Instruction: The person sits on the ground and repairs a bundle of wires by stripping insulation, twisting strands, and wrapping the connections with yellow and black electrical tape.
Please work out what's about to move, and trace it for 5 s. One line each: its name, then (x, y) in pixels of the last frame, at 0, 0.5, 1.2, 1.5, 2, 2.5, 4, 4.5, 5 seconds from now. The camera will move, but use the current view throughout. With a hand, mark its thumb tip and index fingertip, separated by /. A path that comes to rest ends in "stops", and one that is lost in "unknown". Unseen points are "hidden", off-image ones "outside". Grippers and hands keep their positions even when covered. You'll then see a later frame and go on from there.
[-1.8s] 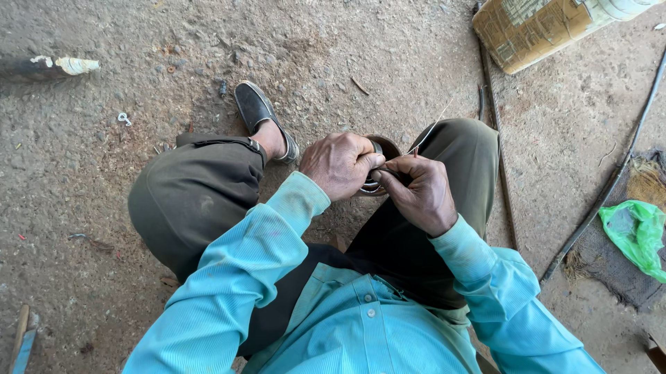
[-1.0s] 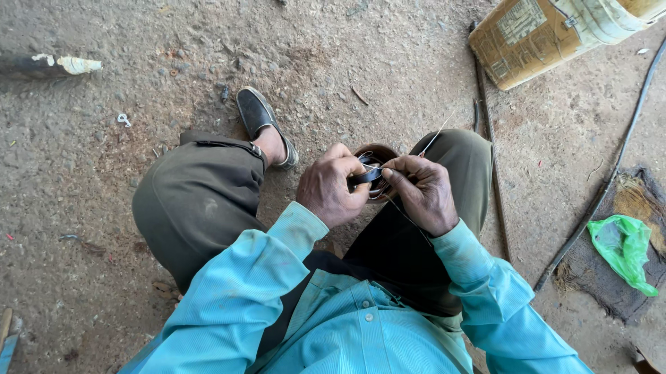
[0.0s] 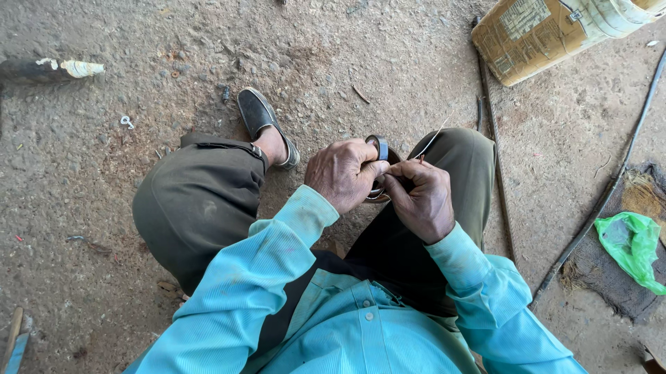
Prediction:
black electrical tape roll: (378, 149) (378, 156) (378, 166) (390, 145) (373, 102) (321, 128) (376, 180) (381, 188) (387, 192)
cable with colored wires: (403, 173) (427, 164) (419, 161) (418, 155) (407, 166) (406, 187) (412, 203) (430, 218) (441, 216)
left hand: (387, 166)/(374, 167) (405, 151)/(389, 160) (384, 175)/(376, 165) (401, 155)/(396, 152) (385, 116)/(375, 125) (335, 142)/(336, 143) (380, 190)/(373, 180) (391, 195)/(380, 187) (395, 202)/(386, 191)
right hand: (383, 175)/(388, 174) (411, 165)/(415, 160) (404, 162)/(405, 157) (401, 155)/(395, 149) (397, 177)/(395, 172) (390, 195)/(391, 177) (395, 177)/(389, 172) (439, 197)/(438, 161) (439, 208)/(437, 198)

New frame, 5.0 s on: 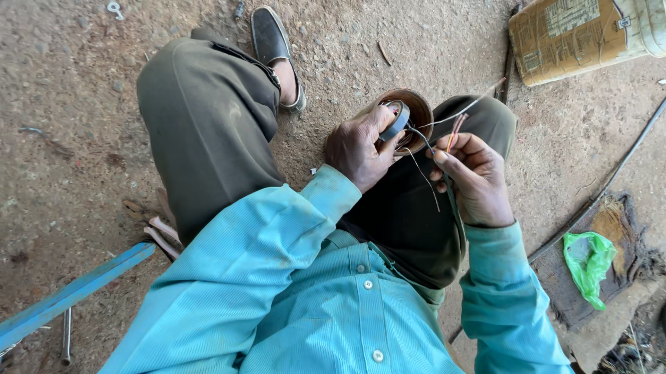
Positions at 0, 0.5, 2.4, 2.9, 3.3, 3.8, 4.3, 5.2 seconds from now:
black electrical tape roll: (394, 121) (387, 103) hidden hidden hidden hidden hidden hidden
black tape strip with yellow backing: hidden hidden hidden hidden (113, 152) (312, 172) (380, 185) (392, 138)
left hand: (400, 135)/(395, 118) (409, 130)/(398, 107) (177, 272)/(184, 267) (163, 247)/(160, 246) (146, 171)/(147, 170) (308, 252)/(307, 247) (314, 243)/(317, 238) (377, 139)/(380, 124)

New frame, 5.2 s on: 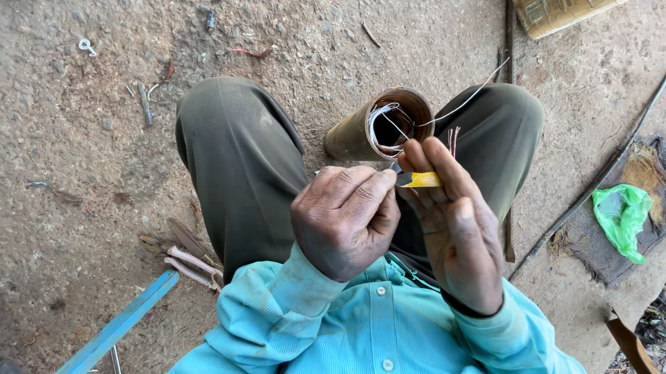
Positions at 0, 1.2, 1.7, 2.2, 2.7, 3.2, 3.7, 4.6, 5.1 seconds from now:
black tape strip with yellow backing: (406, 180) (400, 203) (389, 215) (400, 197) (421, 187) (414, 195) (421, 183) (418, 185) (417, 177)
cable with colored wires: (453, 145) (453, 145) (453, 145) (453, 182) (452, 162) (451, 164) (446, 161) (447, 157) (448, 153)
left hand: (390, 183)/(391, 171) (392, 194)/(403, 191) (383, 206)/(387, 199) (393, 189)/(402, 182) (407, 179)/(418, 170) (420, 174)/(428, 174) (424, 159)/(430, 159) (421, 166)/(425, 163) (419, 177)/(422, 177)
right hand: (470, 203)/(435, 147) (406, 198)/(404, 205) (414, 229)/(423, 225) (454, 183)/(442, 165) (440, 170)/(452, 158) (427, 173)/(443, 155) (437, 163)/(434, 151) (437, 158)/(434, 157) (433, 155)/(432, 154)

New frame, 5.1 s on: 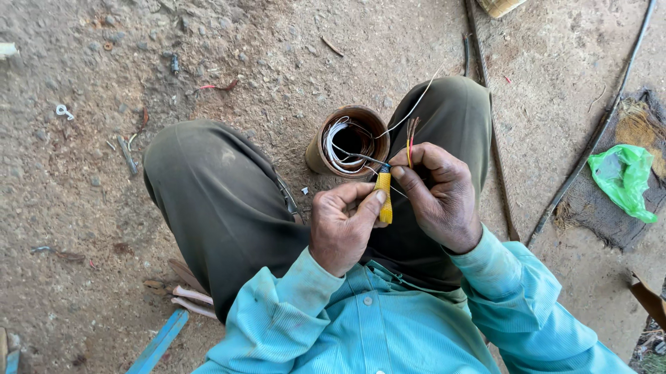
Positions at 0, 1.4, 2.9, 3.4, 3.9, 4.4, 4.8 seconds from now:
black tape strip with yellow backing: (384, 193) hidden hidden (365, 191) (371, 142) (360, 182) (363, 192)
cable with colored wires: (406, 167) (396, 174) (396, 163) (394, 158) (404, 160) (399, 158) (403, 151)
left hand: (384, 194)/(390, 192) (382, 128)/(369, 131) (358, 99)/(346, 105) (370, 187)/(371, 176) (377, 126)/(384, 140) (339, 132)/(330, 141) (369, 180)/(379, 175)
right hand: (395, 169)/(394, 168) (379, 180)/(386, 174) (376, 169)/(382, 162) (389, 161)/(381, 155) (379, 167)/(384, 154) (382, 162)/(376, 155) (394, 155)/(385, 149)

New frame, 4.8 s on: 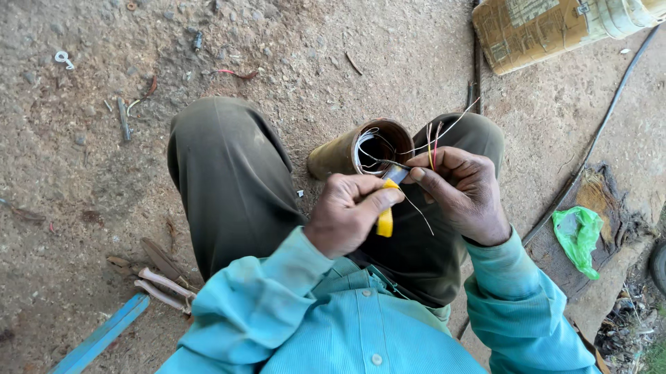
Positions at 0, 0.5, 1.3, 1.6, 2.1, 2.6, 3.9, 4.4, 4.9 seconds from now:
black tape strip with yellow backing: (388, 199) (395, 164) (378, 195) (389, 158) (400, 188) (376, 180) (379, 184) (403, 130) (382, 154)
cable with colored wires: (428, 169) (431, 174) (428, 167) (433, 175) (430, 170) (428, 170) (426, 169) (424, 170) (407, 166)
left hand: (398, 188)/(405, 187) (412, 140)/(407, 162) (389, 176)/(399, 178) (398, 142)/(405, 153) (387, 148)/(379, 143) (386, 168)/(398, 173) (400, 190)/(393, 177) (398, 136)/(399, 144) (394, 130)/(384, 125)
right hand: (418, 172)/(410, 165) (410, 173)/(414, 165) (417, 171)/(409, 164) (408, 178)/(412, 169) (407, 174)/(402, 165) (414, 172)/(406, 166) (411, 170)/(402, 164) (404, 173)/(401, 169) (397, 168)/(395, 161)

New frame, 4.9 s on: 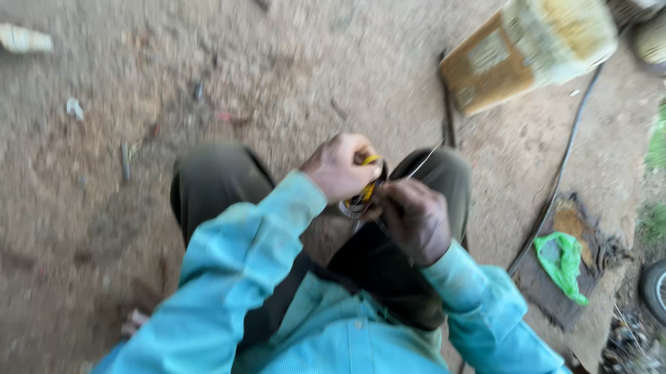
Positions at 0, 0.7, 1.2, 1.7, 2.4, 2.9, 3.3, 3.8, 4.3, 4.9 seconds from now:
black tape strip with yellow backing: (368, 187) (363, 179) (363, 173) (368, 193) (360, 213) (363, 166) (366, 188) (366, 204) (375, 206) (378, 204)
cable with colored wires: (390, 196) (391, 202) (391, 207) (398, 206) (403, 195) (406, 190) (401, 197) (404, 192) (406, 188) (408, 187)
left hand: (377, 166)/(369, 161) (342, 190)/(336, 165) (339, 175)/(342, 154) (342, 200)/(339, 186) (381, 213)/(370, 207) (366, 175)/(376, 179) (379, 178)/(383, 189) (353, 171)/(355, 159) (369, 162)/(368, 166) (365, 185)/(365, 180)

